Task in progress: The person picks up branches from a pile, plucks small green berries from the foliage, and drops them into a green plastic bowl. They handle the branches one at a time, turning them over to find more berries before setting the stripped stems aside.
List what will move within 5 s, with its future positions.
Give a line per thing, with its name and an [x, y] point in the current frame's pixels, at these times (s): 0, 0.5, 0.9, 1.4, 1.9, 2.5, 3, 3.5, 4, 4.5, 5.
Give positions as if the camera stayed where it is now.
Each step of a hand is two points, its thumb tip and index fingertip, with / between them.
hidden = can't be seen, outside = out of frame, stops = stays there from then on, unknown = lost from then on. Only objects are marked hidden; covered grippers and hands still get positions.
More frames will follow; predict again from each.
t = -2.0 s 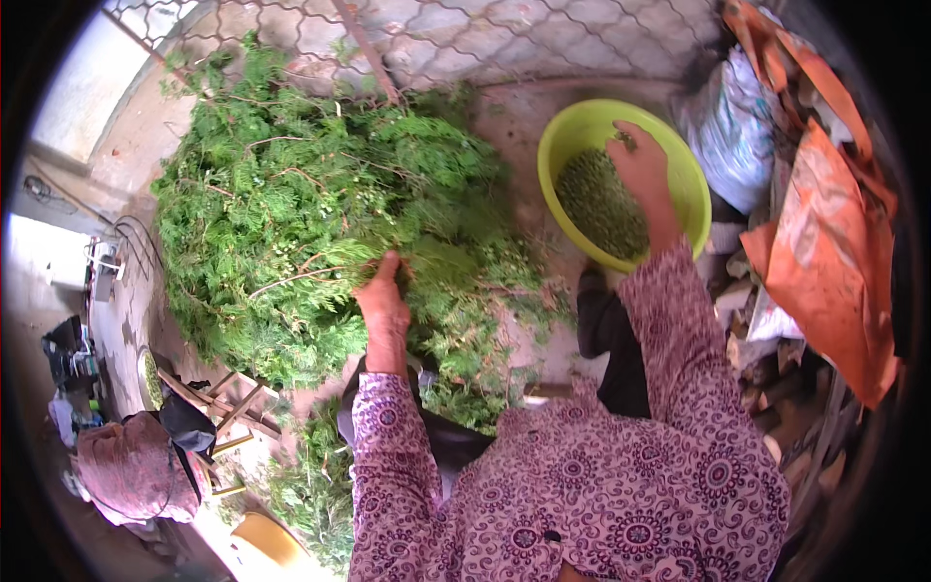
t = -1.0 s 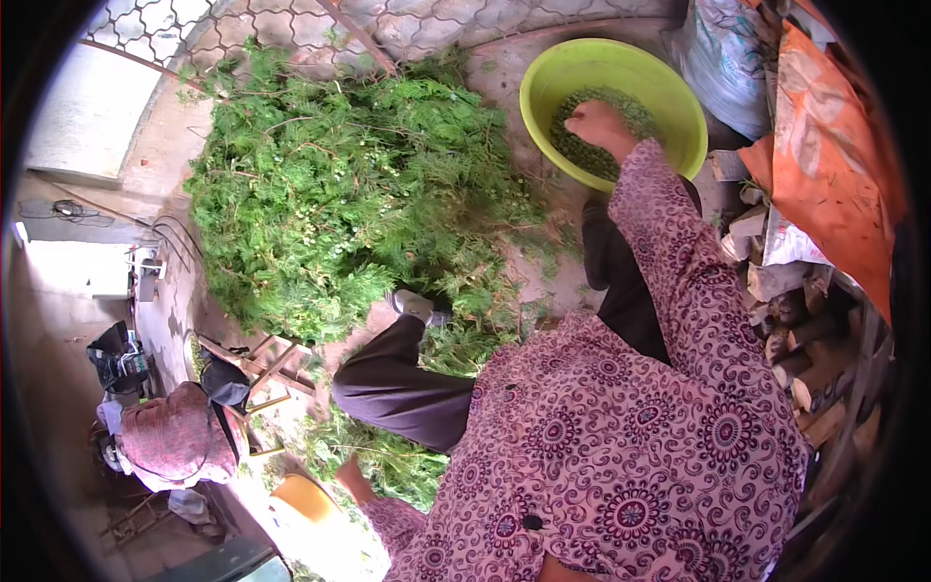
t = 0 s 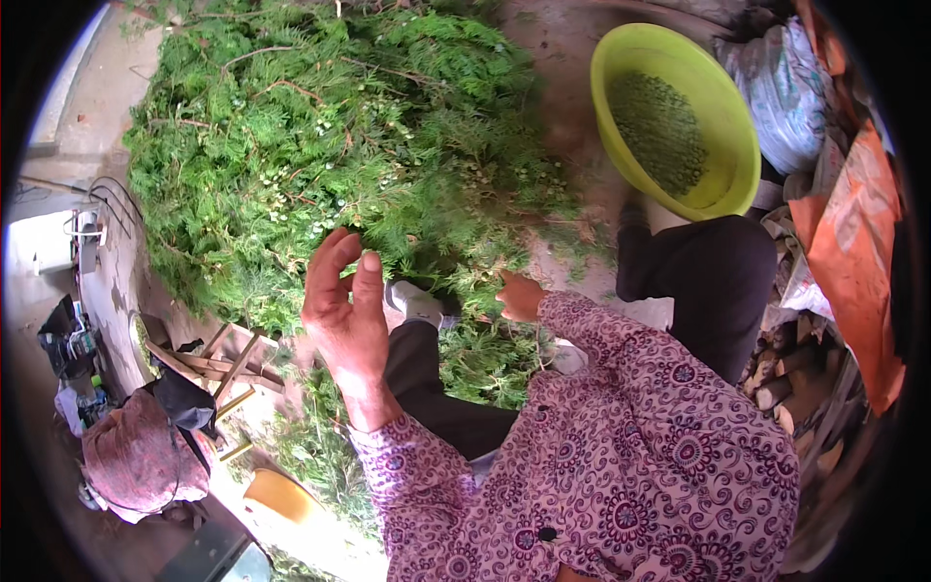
forked cypress branch: [477, 255] [454, 265] [448, 302] [473, 212] [548, 145] [537, 188] [387, 233] [312, 211] [370, 263] [611, 179] [680, 154]
left hand: [370, 256]/[351, 239] [364, 273]/[350, 256] [370, 236]/[360, 221] [399, 206]/[395, 199] [485, 193]/[483, 190] [464, 159]/[476, 156] [331, 191]/[321, 199] [311, 200]/[301, 209] [445, 186]/[431, 185] [515, 204]/[510, 195] [532, 200]/[528, 192]
right hand: [508, 314]/[504, 301] [506, 284]/[494, 276] [510, 224]/[509, 210] [541, 119]/[539, 121] [652, 59]/[630, 53] [685, 58]/[672, 51] [623, 108]/[621, 108] [527, 289]/[528, 293] [612, 226]/[591, 196] [574, 144]/[584, 115] [591, 100]/[596, 123]

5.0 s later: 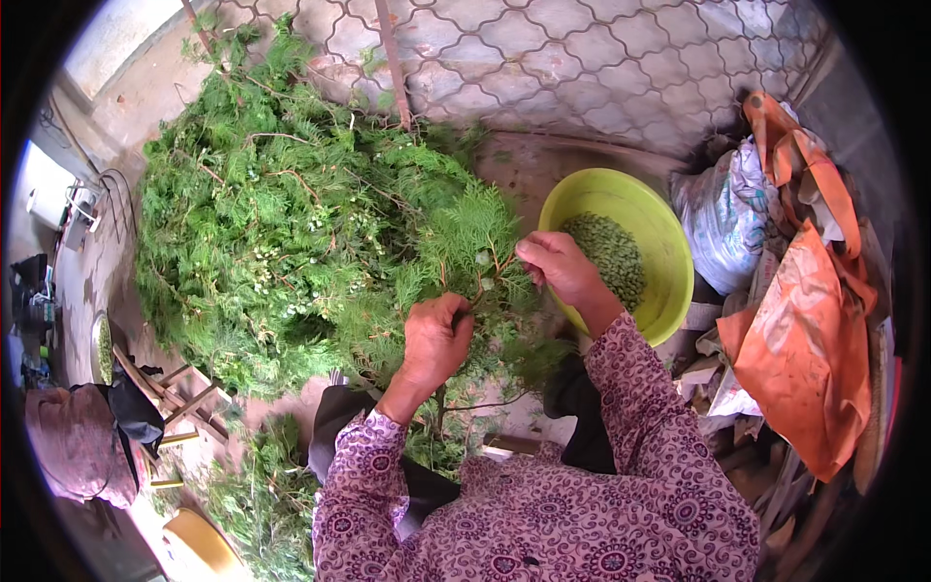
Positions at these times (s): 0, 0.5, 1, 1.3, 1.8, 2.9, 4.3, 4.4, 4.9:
forked cypress branch: [460, 291] [446, 295] [447, 298] [447, 303] [445, 312] [448, 300] [441, 293] [439, 271] [432, 277]
left hand: [466, 318]/[463, 311] [451, 319]/[450, 313] [455, 319]/[453, 314] [456, 324]/[455, 321] [460, 327]/[458, 327] [456, 328]/[459, 331] [439, 313]/[440, 317] [434, 299]/[424, 301] [377, 264]/[378, 267]
right hand: [521, 245]/[524, 263] [498, 291]/[499, 281] [513, 271]/[513, 278] [514, 260]/[505, 254] [490, 287]/[498, 274] [507, 260]/[512, 257] [569, 217]/[566, 195] [594, 207]/[594, 189] [605, 210]/[600, 204]

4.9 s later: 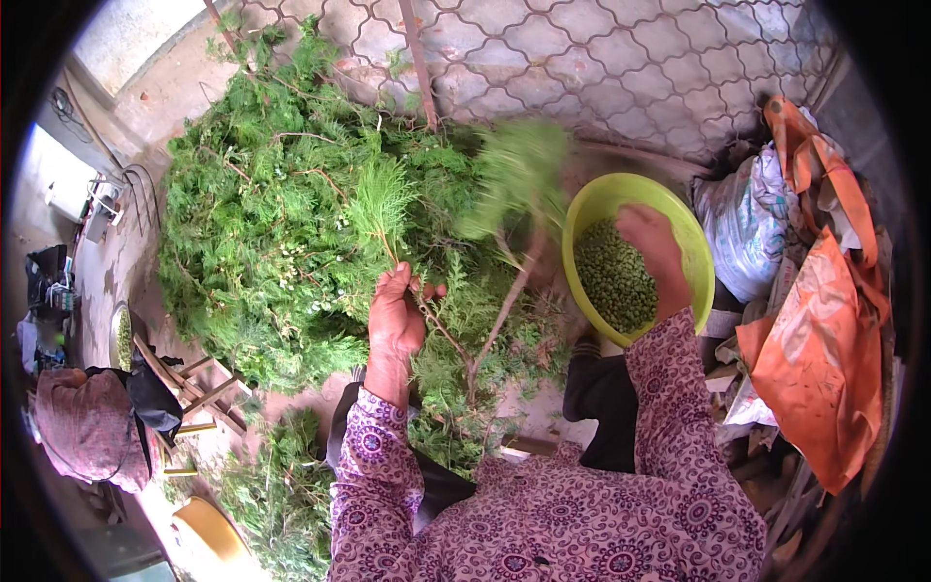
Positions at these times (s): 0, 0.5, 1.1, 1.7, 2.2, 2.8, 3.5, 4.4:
forked cypress branch: [458, 276] [451, 320] [443, 302] [450, 298] [454, 304] [453, 311] [450, 310] [434, 316]
left hand: [404, 262]/[405, 266] [435, 265]/[449, 274] [464, 277]/[483, 292] [475, 282]/[494, 291] [409, 262]/[434, 260] [411, 268]/[440, 265] [401, 267]/[434, 265] [378, 266]/[400, 261]
right hand: [628, 214]/[623, 208] [501, 315]/[483, 267] [532, 281]/[520, 250] [537, 259]/[536, 238] [544, 252]/[537, 249] [532, 271]/[526, 264] [491, 336]/[484, 314] [629, 226]/[644, 196]

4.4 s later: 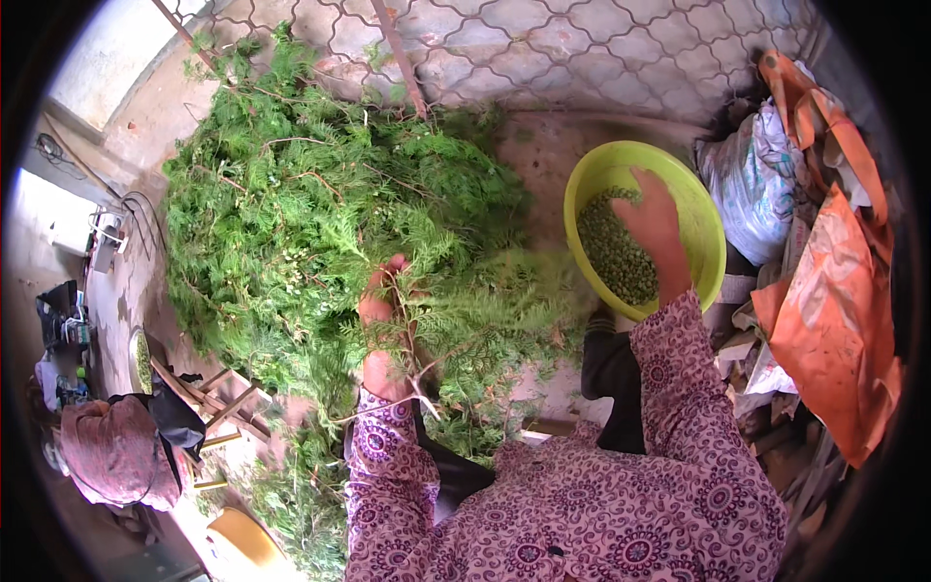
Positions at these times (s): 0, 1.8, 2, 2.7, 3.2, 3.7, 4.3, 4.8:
forked cypress branch: [436, 308] [291, 329] [182, 452] hidden hidden hidden hidden hidden
small cypress sprig with berries: hidden hidden hidden hidden hidden [431, 340] [443, 342] [430, 363]
left hand: [376, 265]/[397, 257] [514, 360]/[515, 360] [512, 356]/[515, 355] [456, 326]/[449, 307] [411, 359]/[403, 327] [403, 369]/[393, 335] [403, 367]/[392, 333] [403, 352]/[393, 325]
right hand: [629, 198]/[642, 166] [324, 330]/[314, 322] [296, 503]/[243, 454] [514, 360]/[524, 353] [463, 408]/[462, 390] [455, 481]/[461, 479] [485, 370]/[485, 358] [505, 346]/[507, 344]

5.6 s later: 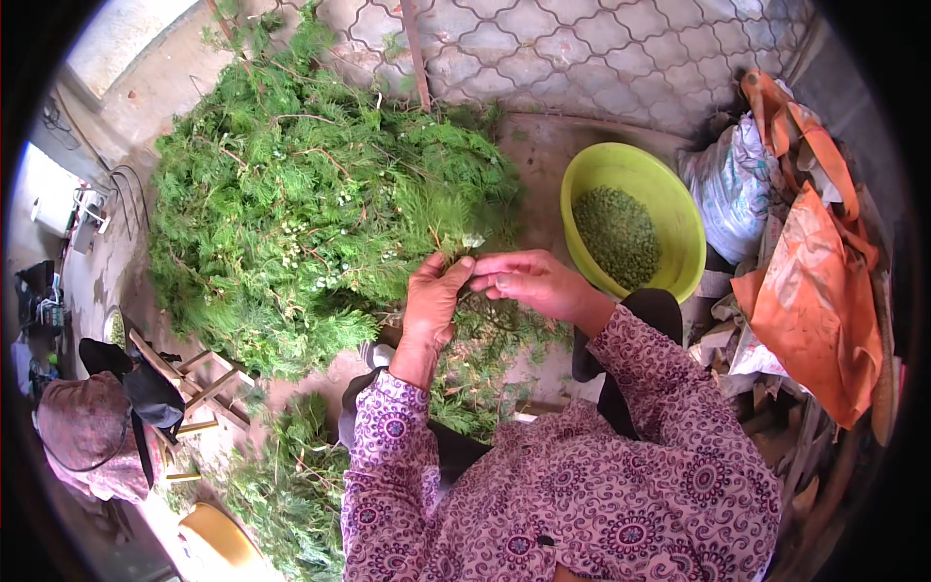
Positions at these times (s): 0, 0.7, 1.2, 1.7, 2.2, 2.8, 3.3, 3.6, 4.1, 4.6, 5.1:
small cypress sprig with berries: [448, 244] [519, 194] [525, 199] [513, 196] [530, 194] [514, 195] [562, 179] [557, 185] [553, 190] [550, 189] [559, 189]
left hand: [467, 258]/[467, 252] [501, 241]/[499, 246] [508, 245]/[508, 250] [502, 243]/[496, 251] [507, 251]/[500, 252] [507, 257]/[498, 253] [528, 267]/[524, 265] [525, 268]/[526, 263] [517, 267]/[519, 260] [510, 263]/[516, 263] [515, 272]/[522, 266]
right hand: [504, 274]/[480, 262] [514, 253]/[510, 242] [528, 246]/[521, 253] [544, 221]/[535, 231] [520, 240]/[526, 259] [564, 210]/[554, 219] [535, 248]/[532, 244] [533, 261]/[528, 256] [540, 257]/[531, 260] [536, 247]/[528, 238] [530, 254]/[529, 258]

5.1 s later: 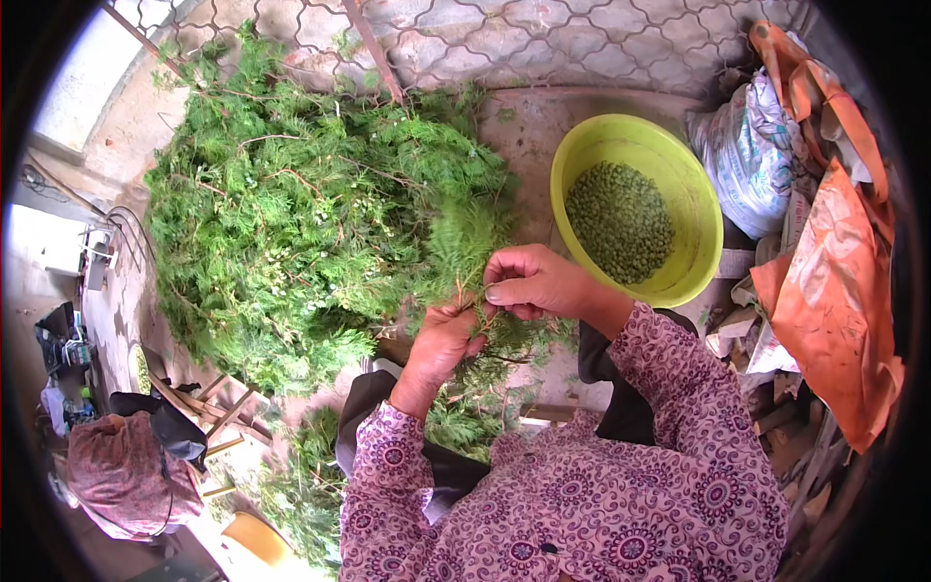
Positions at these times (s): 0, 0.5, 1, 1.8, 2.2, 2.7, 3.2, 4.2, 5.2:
small cypress sprig with berries: [465, 276] [426, 275] [409, 271] hidden hidden hidden hidden hidden hidden
left hand: [481, 307]/[489, 298] [386, 274]/[402, 264] [368, 270]/[386, 257] [329, 293]/[350, 276] [288, 318]/[315, 298] [293, 324]/[321, 306] [309, 311]/[337, 301] [318, 310]/[350, 307] [341, 304]/[370, 301]
right hand: [490, 295]/[492, 294] [563, 208]/[557, 199] [567, 224]/[561, 196] [494, 455]/[480, 456] [472, 387]/[472, 385] [494, 388]/[493, 386] [517, 373]/[514, 372] [524, 349]/[524, 344] [533, 312]/[533, 319]

